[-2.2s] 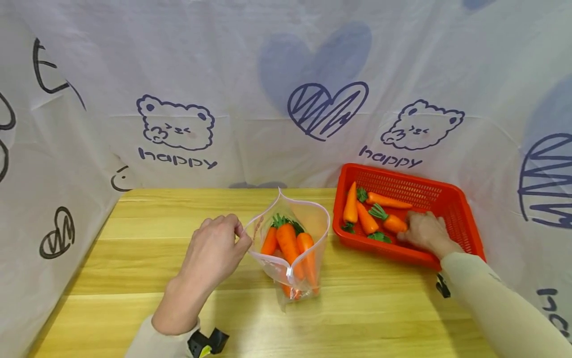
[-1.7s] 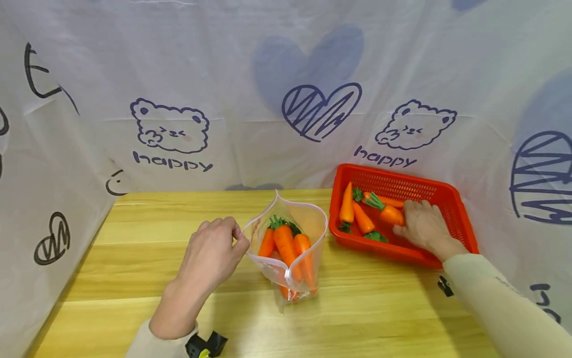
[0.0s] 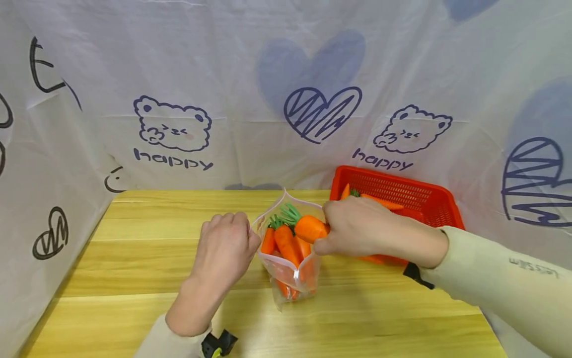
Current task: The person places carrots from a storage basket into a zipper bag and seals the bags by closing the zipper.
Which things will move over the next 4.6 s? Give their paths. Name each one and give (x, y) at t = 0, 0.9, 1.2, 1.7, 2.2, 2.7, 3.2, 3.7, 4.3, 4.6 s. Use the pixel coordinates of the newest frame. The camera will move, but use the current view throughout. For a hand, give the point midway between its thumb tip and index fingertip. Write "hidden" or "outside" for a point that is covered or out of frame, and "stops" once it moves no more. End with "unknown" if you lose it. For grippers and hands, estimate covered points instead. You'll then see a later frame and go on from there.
clear zipper bag with pink seal: (290, 251) (299, 256) (294, 252) (290, 246) (284, 238) stops
plump toy carrot with thin green stalks: (311, 229) (295, 251) (281, 237) (276, 239) stops
toy carrot with broad green leaves: (359, 220) (359, 220) (359, 220) (359, 220) (359, 220) (359, 220) (359, 220) (359, 220) (365, 219) (377, 222)
left hand: (243, 235) (275, 234) (267, 230) (254, 233) (241, 217) (236, 223) (239, 226) (243, 228) stops
right hand: (324, 235) (292, 231) (287, 241) (313, 213) (314, 204) (310, 209) (349, 197) (364, 219) (371, 226) (384, 230)

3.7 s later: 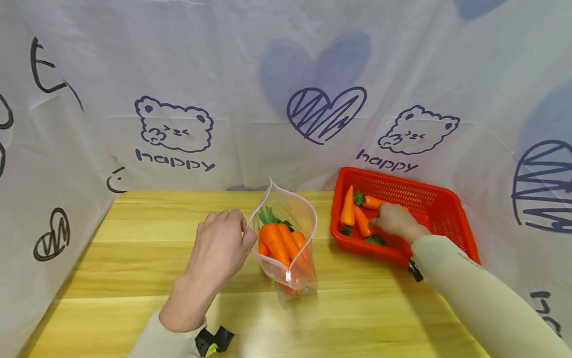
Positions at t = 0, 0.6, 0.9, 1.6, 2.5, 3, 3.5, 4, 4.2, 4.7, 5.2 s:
toy carrot with broad green leaves: (362, 222) (370, 223) (382, 226) (398, 231) (392, 225) (392, 226) (392, 218) (392, 212) (390, 211) (368, 207) (325, 218)
left hand: (243, 231) (246, 234) (247, 233) (247, 235) (248, 235) (251, 237) (250, 236) (250, 235) (250, 234) (254, 231) (261, 228)
right hand: (368, 222) (375, 229) (389, 233) (406, 221) (391, 230) (389, 231) (390, 223) (392, 218) (390, 217) (372, 216) (336, 223)

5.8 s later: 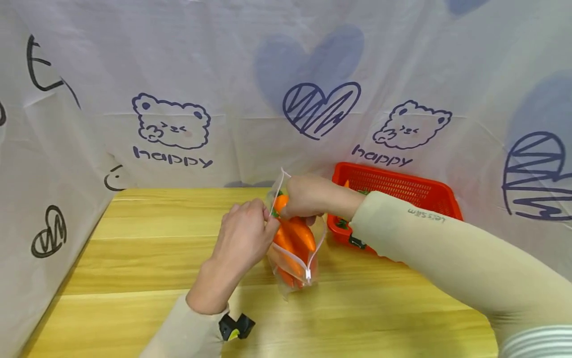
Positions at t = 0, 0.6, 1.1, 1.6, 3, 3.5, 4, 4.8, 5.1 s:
clear zipper bag with pink seal: (296, 244) (288, 240) (290, 236) stops
toy carrot with broad green leaves: (286, 209) (295, 232) stops
long toy carrot with dark green leaves: (391, 201) (391, 201) (391, 201) hidden (382, 202) (376, 207) (389, 220) (386, 220) (386, 209)
left hand: (266, 221) (258, 222) (252, 223) (253, 225) (254, 227) stops
right hand: (290, 215) (300, 210) (321, 205) (340, 194) (384, 204) (379, 210) (392, 222) (387, 224) (387, 216)

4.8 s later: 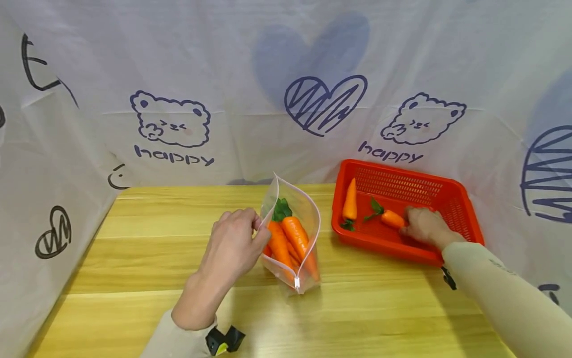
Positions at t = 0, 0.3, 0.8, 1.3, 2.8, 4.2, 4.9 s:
long toy carrot with dark green leaves: (394, 220) (394, 209) (390, 203) (386, 202) (279, 214) (291, 240) (291, 240)
left hand: (259, 230) (256, 230) (245, 227) (248, 226) (259, 220) (260, 227) (258, 230)
right hand: (395, 224) (395, 215) (390, 211) (389, 211) (291, 222) (360, 194) (349, 204)

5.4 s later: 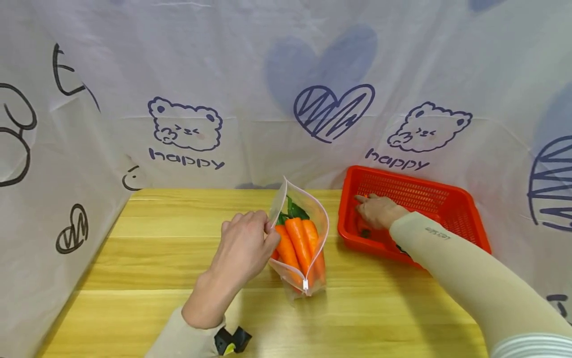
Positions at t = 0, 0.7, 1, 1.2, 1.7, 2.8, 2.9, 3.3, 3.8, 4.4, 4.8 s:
clear zipper bag with pink seal: (299, 241) (300, 242) (300, 243) (300, 243) (300, 243) (302, 242) (302, 242) (305, 241) (309, 250) (299, 243) (297, 242)
light orange toy carrot with green leaves: (363, 215) (391, 228) (397, 231) (398, 230) (397, 228) (394, 210) (392, 209) (359, 211) (305, 227) (284, 242) (284, 242)
left hand: (267, 232) (268, 235) (270, 235) (270, 235) (268, 234) (269, 232) (268, 231) (270, 231) (279, 231) (269, 232) (261, 228)
right hand: (355, 214) (389, 229) (398, 233) (398, 232) (395, 231) (395, 218) (393, 217) (366, 221) (311, 224) (318, 225) (324, 225)

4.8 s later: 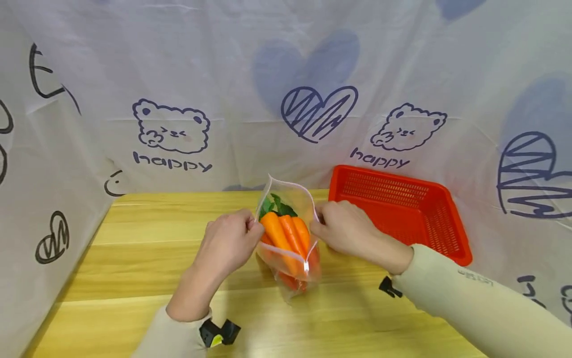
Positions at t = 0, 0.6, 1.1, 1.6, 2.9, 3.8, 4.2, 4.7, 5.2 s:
clear zipper bag with pink seal: (288, 240) (280, 243) (277, 242) (273, 235) (266, 243) (266, 240) (268, 238) (271, 243) (265, 232)
left hand: (252, 227) (251, 218) (239, 193) (224, 202) (219, 220) (212, 215) (222, 210) (304, 207) (318, 210)
right hand: (314, 222) (292, 203) (302, 211) (326, 225) (313, 220) (318, 216) stops

